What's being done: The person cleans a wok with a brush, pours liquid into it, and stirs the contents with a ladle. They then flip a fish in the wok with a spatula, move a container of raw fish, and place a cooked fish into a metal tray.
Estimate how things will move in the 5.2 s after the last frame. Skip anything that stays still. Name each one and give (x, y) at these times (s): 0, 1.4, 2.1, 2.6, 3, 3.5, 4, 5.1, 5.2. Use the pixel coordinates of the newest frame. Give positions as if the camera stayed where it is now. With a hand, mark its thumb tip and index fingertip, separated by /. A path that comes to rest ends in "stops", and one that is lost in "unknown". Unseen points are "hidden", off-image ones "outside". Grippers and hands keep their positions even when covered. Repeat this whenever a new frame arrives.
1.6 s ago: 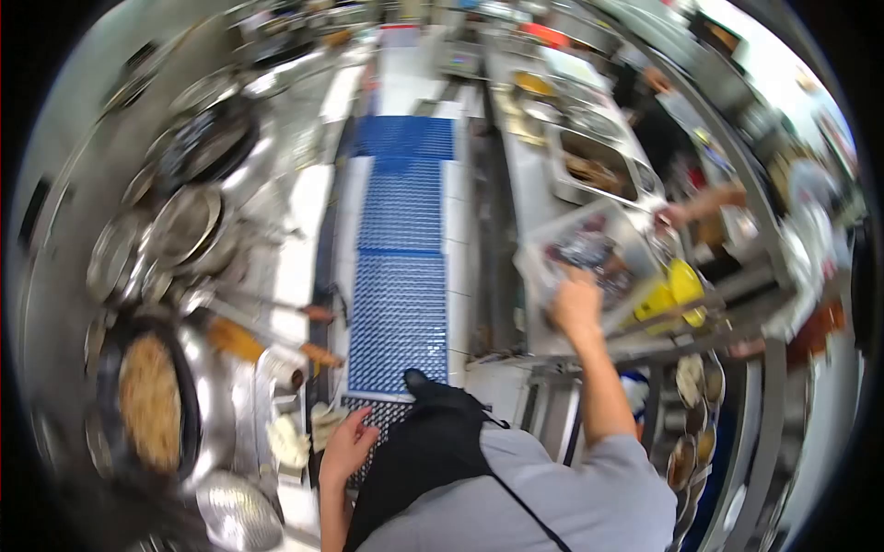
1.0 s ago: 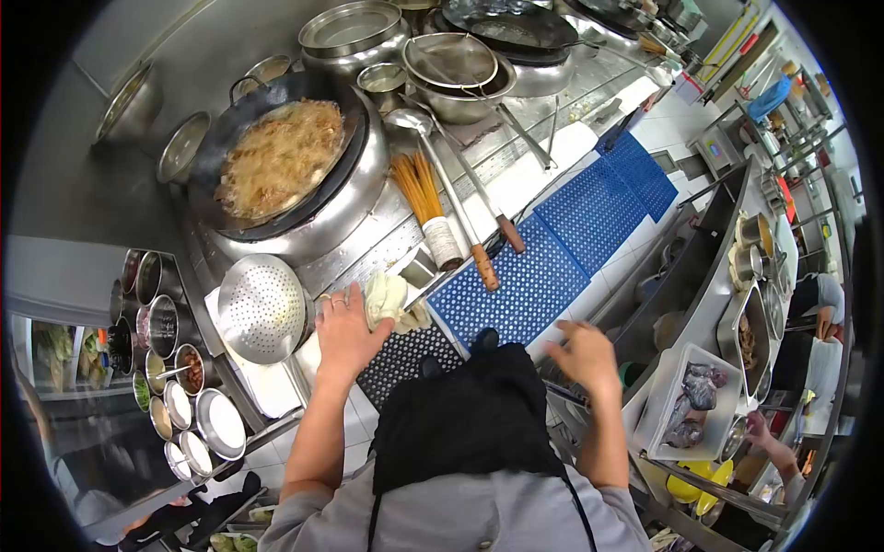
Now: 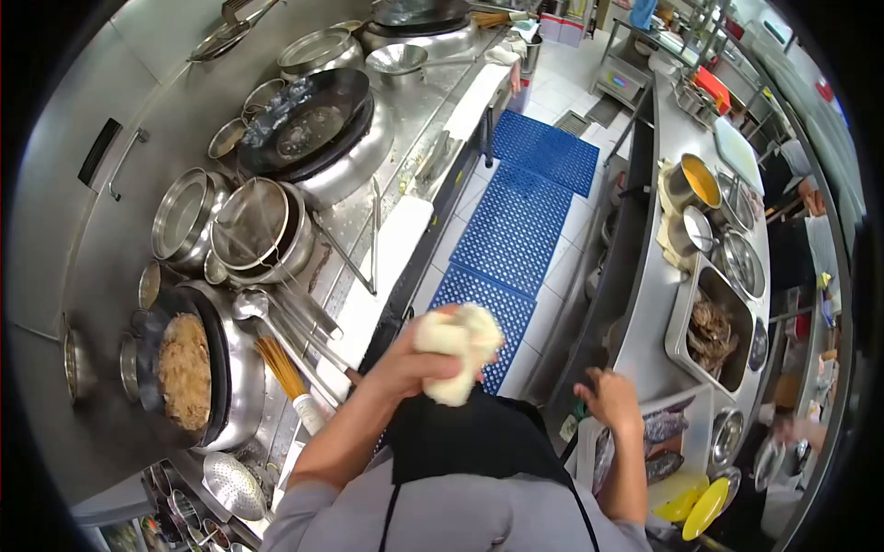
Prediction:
pale yellow cloth: (456, 351) (417, 250) (422, 372) (412, 337) (408, 217) (420, 193) (440, 258) (384, 104) (384, 101)
bamboo wok brush: (290, 382) (290, 382) (289, 381) (223, 322) (313, 112) (341, 49) (310, 124) (345, 81) (345, 109)
left hand: (458, 368)/(477, 317) (422, 231)/(406, 238) (422, 361)/(409, 369) (419, 324)/(402, 328) (413, 200)/(398, 210) (428, 176)/(413, 187) (446, 245)/(436, 250) (391, 104)/(373, 101) (391, 102)/(370, 99)
right hand: (578, 390)/(591, 375) (387, 196)/(373, 203) (316, 426)/(309, 434) (221, 290)/(195, 286) (352, 61)/(349, 71) (365, 37)/(356, 44) (312, 103)/(305, 105) (377, 45)/(359, 47) (362, 69)/(350, 76)

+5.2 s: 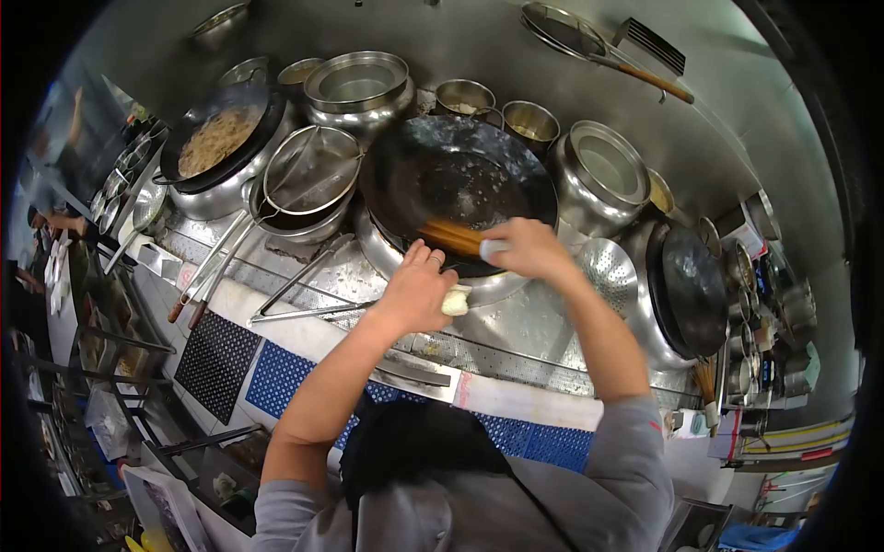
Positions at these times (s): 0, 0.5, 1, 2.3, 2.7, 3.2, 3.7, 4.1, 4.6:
pale yellow cloth: (453, 301) (440, 310) (379, 426) (347, 429) (309, 408) (413, 259) (414, 259) (363, 252) (362, 237)
bamboo wok brush: (463, 241) (440, 191) (464, 195) (433, 204) (417, 187) (438, 213) (420, 163) (569, 251) (459, 272)
left hand: (444, 313)/(448, 281) (436, 319)/(437, 290) (387, 433)/(387, 419) (355, 432)/(349, 426) (307, 414)/(320, 405) (412, 228)/(427, 253) (421, 245)/(425, 249) (375, 235)/(378, 241) (380, 220)/(376, 222)
right hand: (497, 255)/(490, 238) (464, 210)/(463, 198) (481, 214)/(482, 196) (463, 241)/(461, 218) (441, 222)/(444, 200) (464, 247)/(466, 234) (425, 197)/(435, 177) (590, 279)/(595, 256) (450, 322)/(471, 296)

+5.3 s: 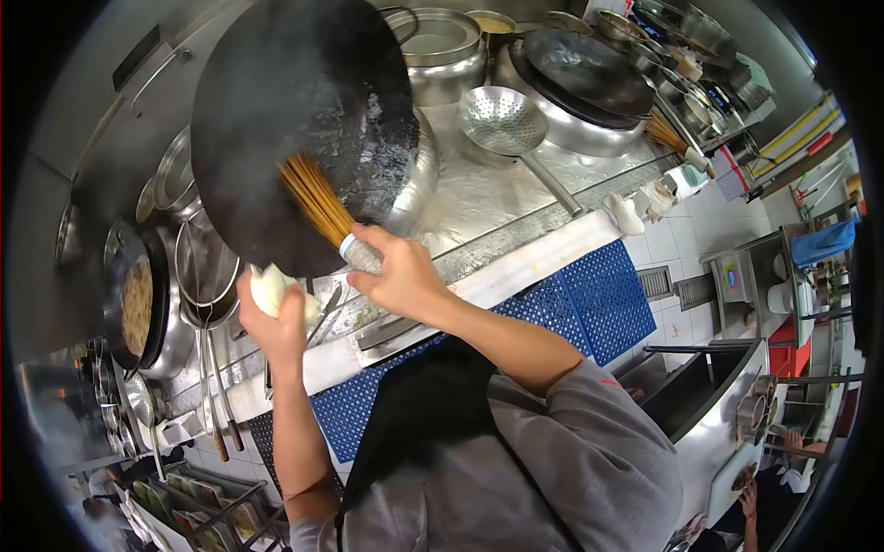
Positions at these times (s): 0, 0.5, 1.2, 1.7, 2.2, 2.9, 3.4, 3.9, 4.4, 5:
pale yellow cloth: (276, 293) (252, 298) (314, 238) (306, 240) (306, 273) (313, 407) (314, 407) (307, 414) (338, 428) (354, 451)
bamboo wok brush: (329, 214) (427, 202) (328, 185) (276, 201) (270, 193) (351, 54) (355, 74) (356, 72) (426, 54) (454, 228)
large black wok: (304, 134) (281, 174) (315, 160) stops
left hand: (290, 285)/(266, 265) (258, 284)/(255, 277) (316, 224)/(322, 224) (314, 221)/(322, 226) (317, 257)/(329, 255) (318, 409)/(327, 378) (318, 410)/(328, 377) (312, 414)/(318, 383) (348, 420)/(352, 414) (361, 442)/(358, 445)
right hand: (356, 279)/(361, 229) (463, 259)/(468, 225) (387, 178)/(371, 160) (313, 201)/(312, 183) (305, 197)/(300, 177) (354, 90)/(369, 74) (368, 95)/(379, 86) (373, 101)/(384, 83) (428, 91)/(456, 66) (468, 277)/(488, 245)

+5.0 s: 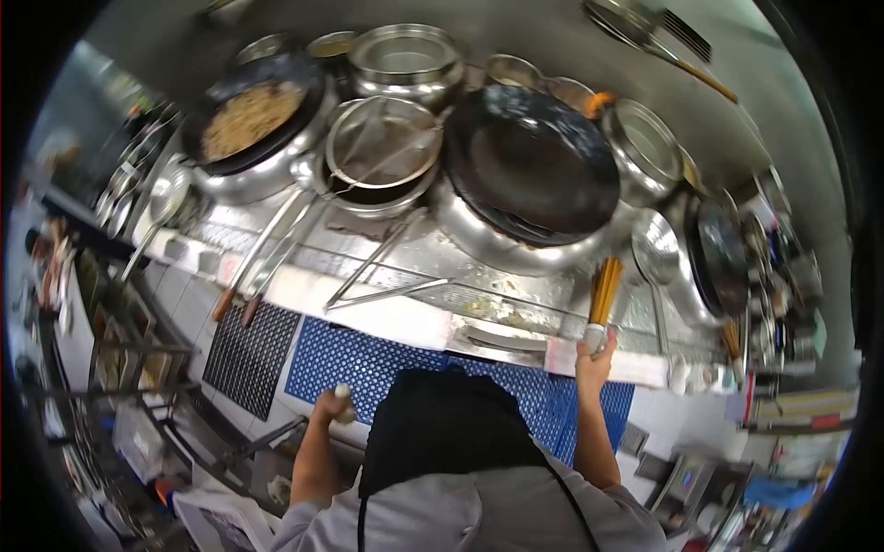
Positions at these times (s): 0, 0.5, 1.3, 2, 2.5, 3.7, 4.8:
pale yellow cloth: (343, 403) (351, 409) (295, 363) (302, 278) stops
wire mesh strainer: (384, 141) (384, 141) (421, 102) (536, 166) stops
steel oil bowl: (377, 167) (377, 167) (377, 167) (377, 167) (377, 165) (397, 126) (478, 117)
left hand: (352, 400)/(343, 399) (359, 410)/(347, 406) (286, 360)/(297, 355) (310, 286)/(288, 248) (323, 186)/(320, 180) (343, 106)/(324, 102) (480, 52)/(476, 53)
right hand: (582, 344)/(609, 332) (517, 325)/(513, 313) (356, 242)/(352, 233) (609, 266)/(607, 275) (409, 208)/(414, 206) (447, 144)/(460, 150) (537, 154)/(532, 167)

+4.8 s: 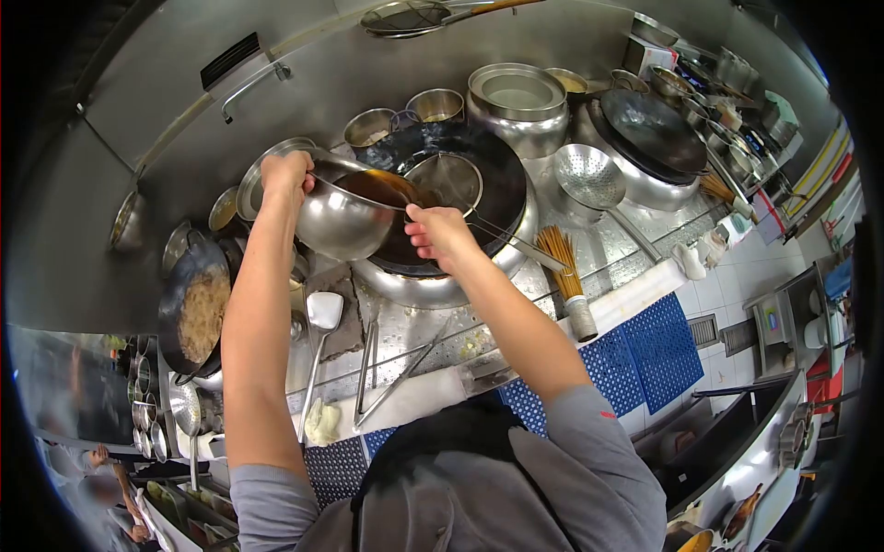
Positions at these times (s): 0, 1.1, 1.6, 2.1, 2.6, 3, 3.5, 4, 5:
wire mesh strainer: (445, 185) (442, 198) (443, 202) (436, 205) (431, 195) stops
steel oil bowl: (352, 207) (388, 177) (415, 159) (418, 144) (335, 197) (276, 265) (300, 288) (289, 285) (313, 291)
long metal spatula with dark handle: (316, 359) (316, 359) (316, 359) (316, 359) (316, 359) (316, 359) (316, 359) (315, 373) (218, 403)
left hand: (308, 162)/(306, 165) (370, 129)/(361, 118) (403, 126)/(406, 107) (399, 116)/(398, 102) (289, 158)/(277, 156) (219, 247)/(213, 243) (254, 320)/(250, 321) (292, 360)/(284, 355) (230, 433)/(227, 424)
right hand: (408, 209)/(413, 221) (518, 288)/(510, 288) (526, 287)/(518, 286) (532, 281)/(524, 282) (529, 267)/(529, 259) (329, 372)/(326, 379) (338, 315)/(334, 313) (322, 288)/(324, 291) (340, 305)/(348, 311)

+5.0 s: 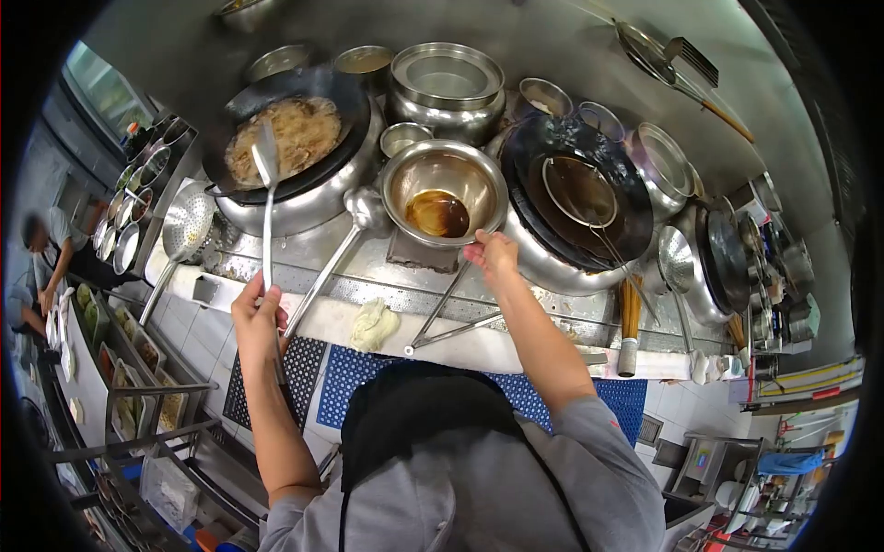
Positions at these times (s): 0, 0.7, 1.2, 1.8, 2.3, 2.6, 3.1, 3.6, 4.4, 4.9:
long metal spatula with dark handle: (268, 241) (465, 231) (466, 251) (173, 201) (112, 211) (137, 179) (178, 149) (172, 149) (163, 162) (163, 162)
long metal ladle with wooden handle: (325, 276) (325, 276) (325, 276) (325, 276) (325, 276) (325, 276) (302, 278) (319, 275) (292, 227) (273, 216)
left hand: (278, 288)/(273, 273) (463, 242)/(478, 231) (348, 309)/(358, 299) (220, 275)/(227, 276) (148, 261)/(143, 240) (153, 213)/(154, 205) (182, 176)/(184, 167) (179, 183)/(176, 167) (198, 274)/(200, 251) (221, 191)/(219, 187)
right hand: (478, 225)/(480, 234) (458, 337)/(464, 332) (491, 367)/(494, 366) (244, 342)/(248, 321) (297, 341)/(305, 339) (299, 348)/(308, 350) (258, 354)/(269, 361) (274, 341)/(281, 341) (260, 334)/(271, 328) (253, 292)/(264, 297)

